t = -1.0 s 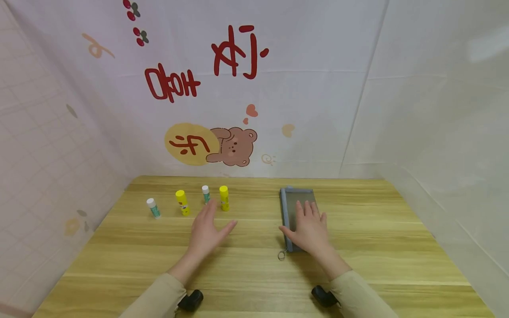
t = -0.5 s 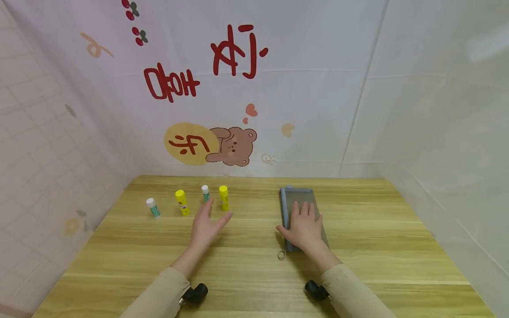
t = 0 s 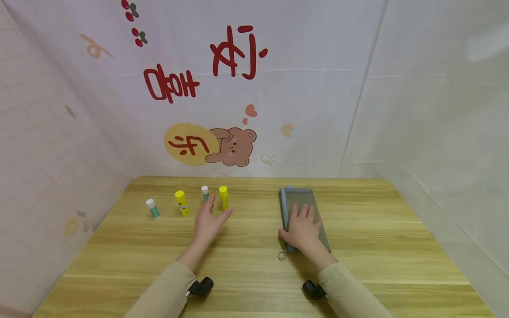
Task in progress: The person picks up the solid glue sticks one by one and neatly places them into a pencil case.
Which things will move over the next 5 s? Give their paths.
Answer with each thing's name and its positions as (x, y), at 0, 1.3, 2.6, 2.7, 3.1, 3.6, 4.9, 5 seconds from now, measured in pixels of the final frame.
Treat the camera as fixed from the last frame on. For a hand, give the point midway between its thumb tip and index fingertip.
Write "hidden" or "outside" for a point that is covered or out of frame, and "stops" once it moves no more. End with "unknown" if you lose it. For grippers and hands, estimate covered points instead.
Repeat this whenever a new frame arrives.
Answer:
yellow glue stick: (224, 198) (224, 198) (225, 198) (226, 199) (229, 201) (238, 205) (272, 213) (273, 213)
left hand: (222, 202) (223, 196) (224, 195) (224, 196) (228, 197) (237, 199) (271, 205) (272, 206)

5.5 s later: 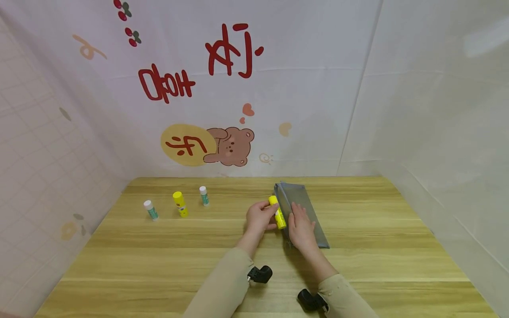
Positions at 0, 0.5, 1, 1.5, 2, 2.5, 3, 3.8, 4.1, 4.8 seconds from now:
yellow glue stick: (278, 213) (280, 215) (301, 203) stops
left hand: (277, 205) (280, 207) (280, 206) (273, 205) (265, 203) (249, 198) (230, 197) (199, 200) (187, 201) (174, 203)

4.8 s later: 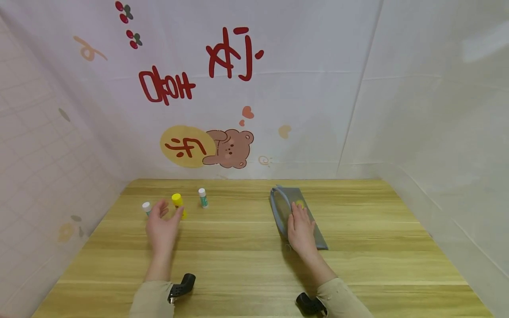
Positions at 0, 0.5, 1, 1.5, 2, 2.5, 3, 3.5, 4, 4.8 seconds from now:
yellow glue stick: (179, 205) (179, 205) (180, 206) (179, 206) (180, 206) (183, 207) (196, 211) (208, 211) (221, 210) (237, 212)
left hand: (172, 205) (171, 202) (175, 201) (175, 201) (176, 202) (180, 205) (192, 207) (207, 206) (219, 206) (237, 206)

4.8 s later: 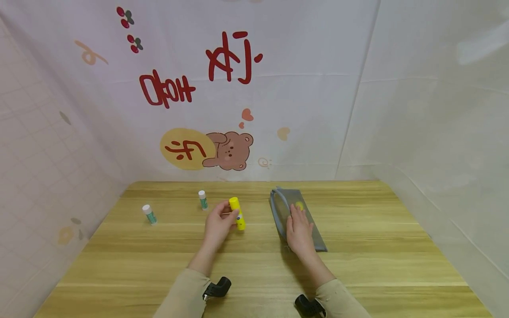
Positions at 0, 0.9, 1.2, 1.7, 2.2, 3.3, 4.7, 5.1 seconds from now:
yellow glue stick: (237, 214) (255, 213) (262, 214) (269, 216) (272, 212) (277, 215) hidden hidden
left hand: (237, 208) (255, 207) (261, 208) (268, 208) (271, 204) (278, 209) (270, 208) (263, 205)

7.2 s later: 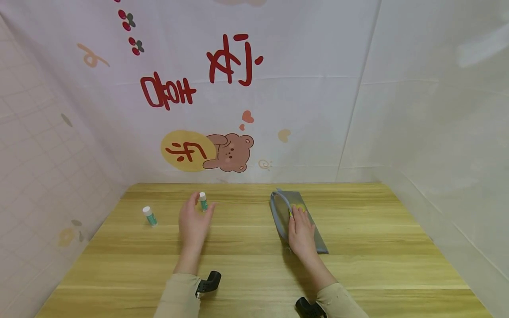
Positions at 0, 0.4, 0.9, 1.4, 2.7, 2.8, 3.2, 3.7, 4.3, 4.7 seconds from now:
green glue stick with white cap: (204, 201) (204, 201) (204, 201) (204, 201) (203, 201) (204, 201) (205, 202) (208, 203) (219, 205) (227, 208)
left hand: (206, 199) (200, 198) (197, 198) (198, 197) (203, 199) (203, 199) (204, 200) (208, 202) (218, 202) (227, 204)

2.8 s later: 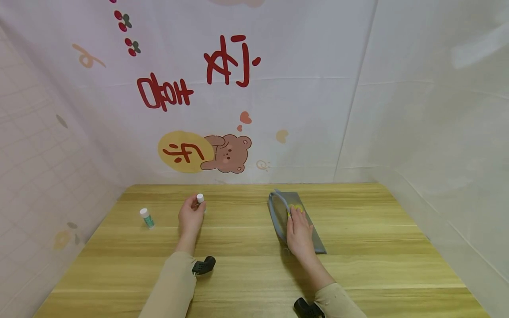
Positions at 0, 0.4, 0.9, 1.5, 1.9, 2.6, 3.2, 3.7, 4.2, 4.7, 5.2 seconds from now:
green glue stick with white cap: (201, 202) (203, 204) (206, 205) (216, 207) (225, 209) (239, 211) (255, 214) (263, 216) (270, 217) (274, 219) (286, 218)
left hand: (201, 200) (202, 202) (206, 203) (216, 204) (225, 205) (239, 206) (255, 208) (264, 210) (271, 211) (275, 213) (275, 213)

